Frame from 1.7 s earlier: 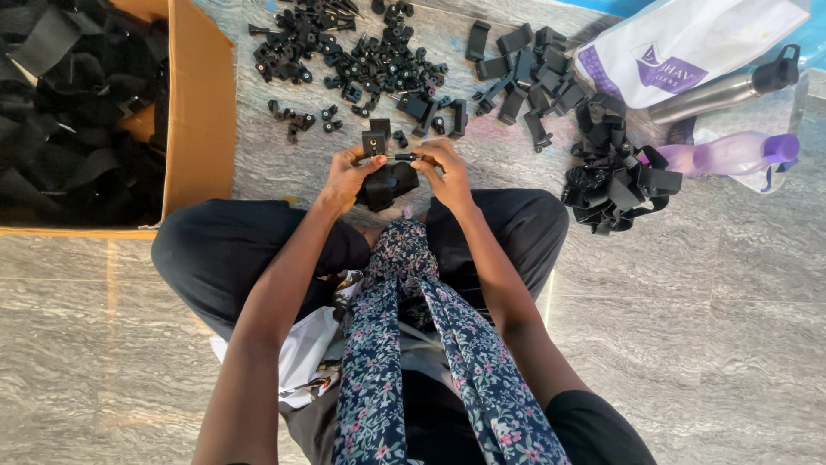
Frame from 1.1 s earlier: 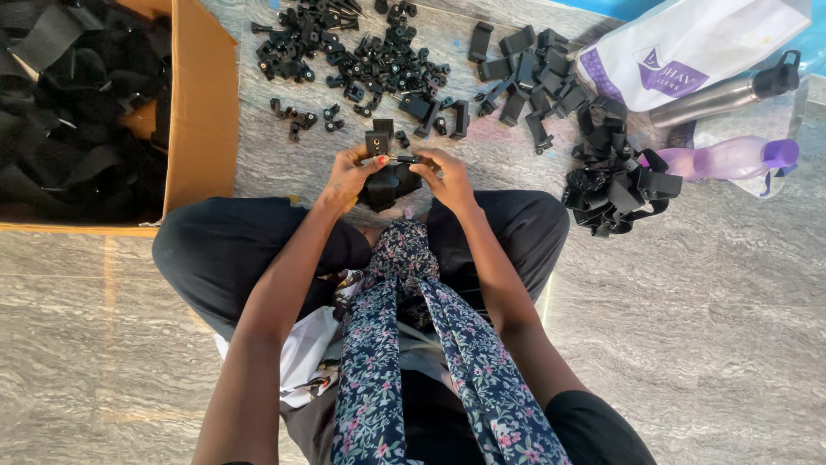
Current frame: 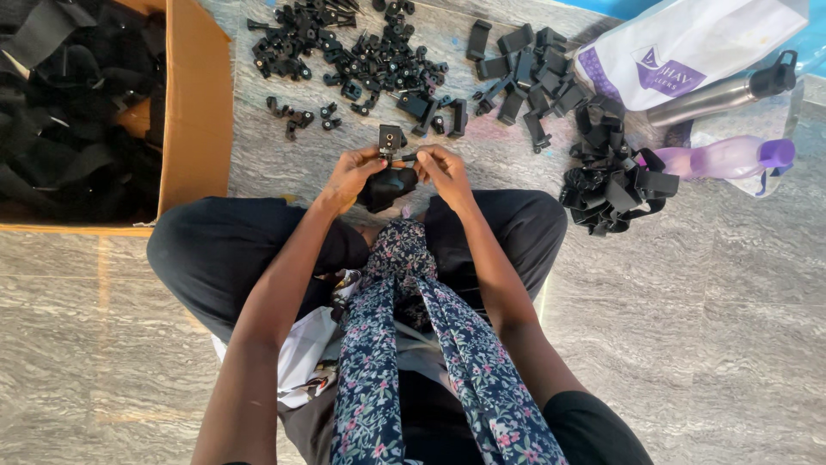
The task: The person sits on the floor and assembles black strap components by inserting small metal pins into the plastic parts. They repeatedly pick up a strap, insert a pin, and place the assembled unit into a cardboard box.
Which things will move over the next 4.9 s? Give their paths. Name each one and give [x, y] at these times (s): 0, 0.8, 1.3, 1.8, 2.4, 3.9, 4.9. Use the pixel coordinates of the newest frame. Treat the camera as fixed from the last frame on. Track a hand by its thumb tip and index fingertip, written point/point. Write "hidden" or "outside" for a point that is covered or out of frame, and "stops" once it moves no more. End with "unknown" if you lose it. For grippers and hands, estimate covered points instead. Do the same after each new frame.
black strap with plastic mount: [386, 189] [384, 187] [382, 191] [379, 194] [376, 197] [370, 146] [380, 155]
black phone holder clamp: [390, 138] [382, 141] [370, 148] [367, 149] [362, 154] [368, 110] [377, 114]
black thumb screw: [409, 158] [410, 161] [404, 165] [401, 167] [397, 169] [397, 121] [407, 130]
left hand: [384, 164]/[394, 156] [362, 147]/[392, 143] [368, 143]/[385, 157] [367, 141]/[382, 156] [371, 142]/[387, 155] [374, 90]/[392, 100] [383, 97]/[402, 108]
right hand: [423, 155]/[415, 157] [413, 171]/[413, 157] [407, 174]/[405, 160] [404, 177]/[402, 160] [401, 176]/[401, 166] [402, 130]/[400, 113] [419, 136]/[417, 120]

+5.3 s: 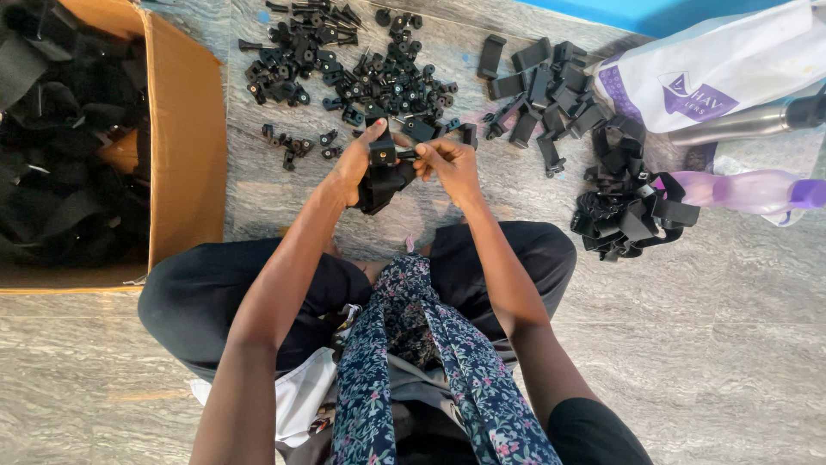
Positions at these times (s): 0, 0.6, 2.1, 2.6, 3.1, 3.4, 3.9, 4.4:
black strap with plastic mount: [383, 185] [381, 188] [377, 188] [381, 186] [354, 166] [299, 154] [295, 178] [298, 173]
black phone holder clamp: [381, 142] [389, 143] [384, 140] [375, 135] [332, 106] [218, 84] [256, 90] [254, 85]
black thumb screw: [409, 155] [415, 157] [408, 156] [414, 155] [448, 152] hidden hidden hidden
left hand: [380, 119]/[403, 146] [380, 123]/[396, 147] [375, 161]/[378, 152] [384, 159]/[389, 152] [342, 136]/[351, 120] [234, 126]/[258, 105] [271, 133]/[284, 95] [272, 127]/[284, 92]
right hand: [423, 146]/[419, 154] [424, 162]/[422, 148] [404, 160]/[405, 150] [415, 165]/[414, 146] [437, 139]/[432, 131] [425, 159]/[418, 156] [411, 135]/[404, 119] [368, 146]/[359, 127]

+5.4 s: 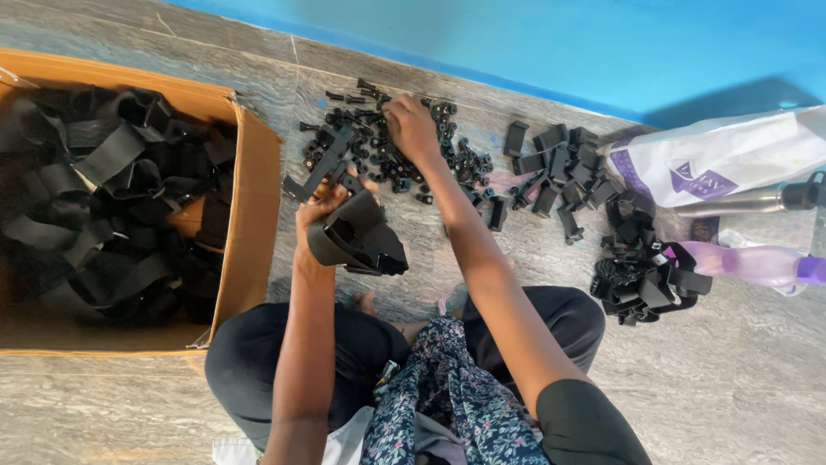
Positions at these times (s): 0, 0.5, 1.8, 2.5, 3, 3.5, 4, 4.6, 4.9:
black strap with plastic mount: [357, 236] [370, 212] [414, 266] [409, 267] [408, 261] stops
black phone holder clamp: [321, 164] [337, 166] [412, 220] [413, 221] [407, 215] stops
left hand: [339, 192]/[344, 175] [362, 189]/[362, 176] [414, 241]/[417, 229] stops
right hand: [390, 117]/[388, 112] [376, 112]/[376, 99] [443, 244]/[450, 210] [454, 229]/[452, 228] [452, 230]/[443, 217] [454, 231]/[448, 226] [452, 248]/[451, 218] [448, 242]/[445, 231] [449, 251]/[446, 216]

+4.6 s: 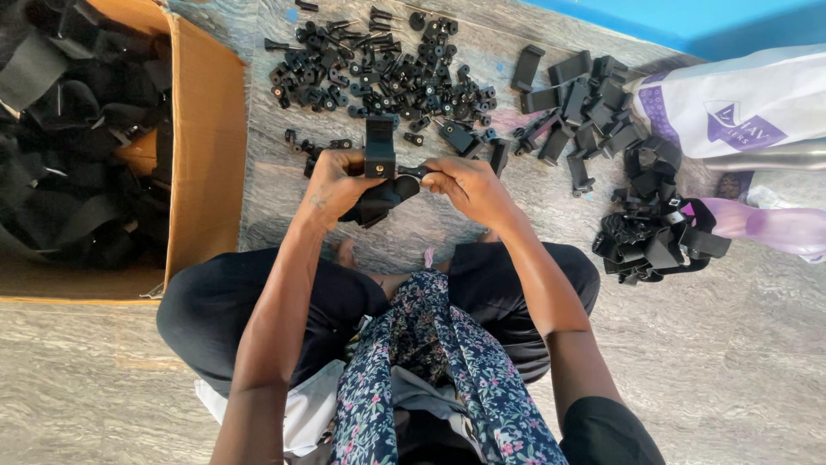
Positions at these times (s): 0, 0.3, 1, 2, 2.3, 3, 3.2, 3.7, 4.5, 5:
black strap with plastic mount: [379, 200] [383, 197] [382, 200] [382, 199] [381, 196] [352, 156] [356, 154] [380, 155] [383, 180] [383, 183]
black phone holder clamp: [379, 147] [379, 147] [381, 147] [378, 145] [379, 146] [314, 106] [321, 101] [359, 107] [372, 128] [375, 134]
black thumb screw: [413, 171] [415, 172] [415, 170] [414, 169] [410, 171] [420, 98] hidden hidden hidden hidden
black thumb screw: hidden hidden hidden hidden hidden hidden hidden [378, 11] [413, 146] [413, 150]
left hand: [385, 178]/[389, 167] [386, 175]/[390, 165] [390, 177]/[392, 168] [386, 177]/[390, 169] [389, 179]/[392, 168] [340, 125]/[342, 121] [348, 123]/[351, 118] [371, 139]/[382, 113] [376, 162]/[388, 143] [385, 162]/[393, 148]
right hand: [425, 179]/[424, 166] [426, 189]/[425, 149] [428, 182]/[424, 160] [416, 182]/[436, 166] [420, 189]/[422, 166] [416, 93]/[420, 94] [383, 43]/[382, 37] [374, 17]/[374, 1] [415, 148]/[422, 137] [411, 152]/[418, 143]

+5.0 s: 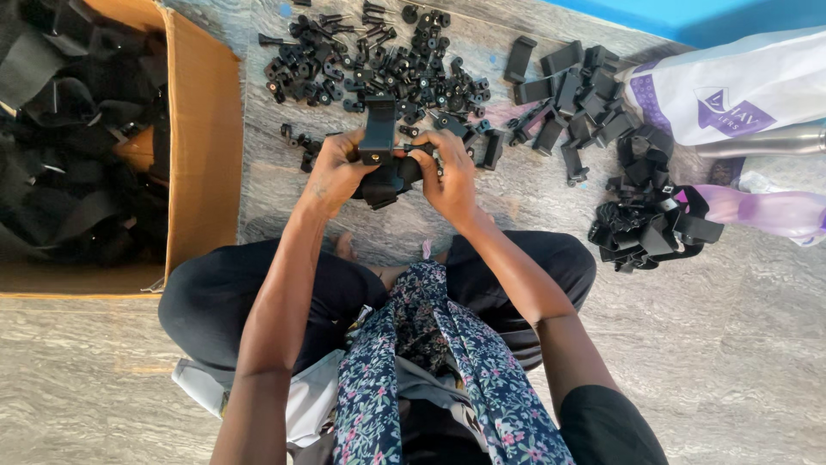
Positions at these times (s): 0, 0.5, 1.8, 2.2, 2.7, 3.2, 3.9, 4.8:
black strap with plastic mount: [386, 181] [385, 185] [382, 180] [384, 185] [388, 193] [405, 189] stops
black phone holder clamp: [377, 132] [381, 139] [385, 125] [377, 137] [399, 140] [423, 124] [422, 129] [425, 117]
black thumb screw: [416, 147] [409, 153] [415, 151] [415, 155] [404, 132] hidden hidden hidden
left hand: [387, 159]/[396, 146] [391, 165]/[391, 156] [361, 137]/[384, 134] [365, 123]/[382, 134] [370, 133]/[397, 141] [414, 172]/[386, 146] [416, 177]/[400, 153] [408, 161]/[411, 156]
right hand: [413, 149]/[421, 140] [414, 145]/[435, 164] [412, 156]/[417, 146] [413, 161]/[413, 153] [416, 157]/[394, 139] [422, 141]/[426, 131] [418, 142]/[423, 135] [421, 138]/[426, 127]

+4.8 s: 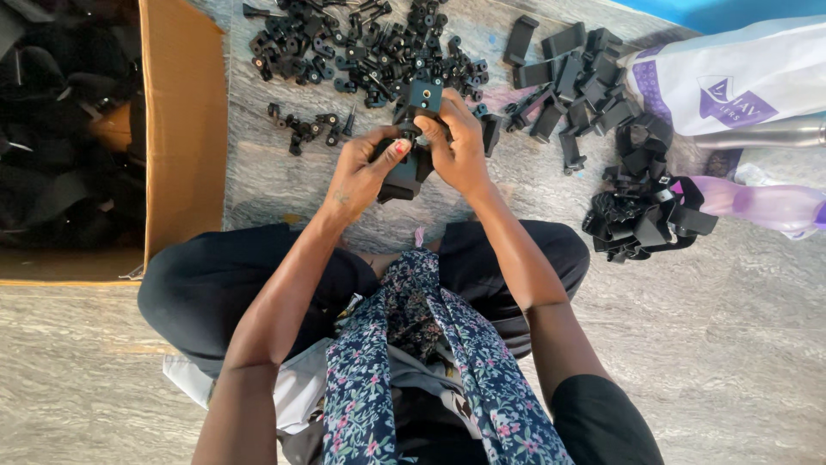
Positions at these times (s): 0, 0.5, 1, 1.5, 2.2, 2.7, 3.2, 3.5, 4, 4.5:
black strap with plastic mount: [401, 174] [395, 186] [391, 189] [390, 188] [386, 196] [390, 199] [386, 218] [387, 201] [371, 172] [373, 166]
black phone holder clamp: [423, 98] [417, 105] [412, 111] [411, 110] [412, 111] [415, 106] [429, 115] [421, 109] [384, 69] [385, 74]
black thumb screw: hidden hidden hidden hidden hidden hidden [459, 101] [449, 85] [417, 140] [416, 118]
left hand: [404, 145]/[408, 139] [393, 137]/[408, 149] [400, 143]/[415, 154] [398, 143]/[404, 165] [400, 147]/[408, 168] [400, 139]/[413, 165] [404, 143]/[412, 175] [389, 115]/[389, 131] [368, 100]/[385, 118] [380, 112]/[389, 123]
right hand: [419, 120]/[424, 109] [413, 123]/[425, 126] [407, 133]/[419, 122] [407, 132]/[419, 121] [407, 132]/[420, 132] [410, 135]/[426, 126] [422, 159]/[451, 145] [425, 151]/[439, 125] [434, 146]/[428, 133] [428, 152]/[409, 129]

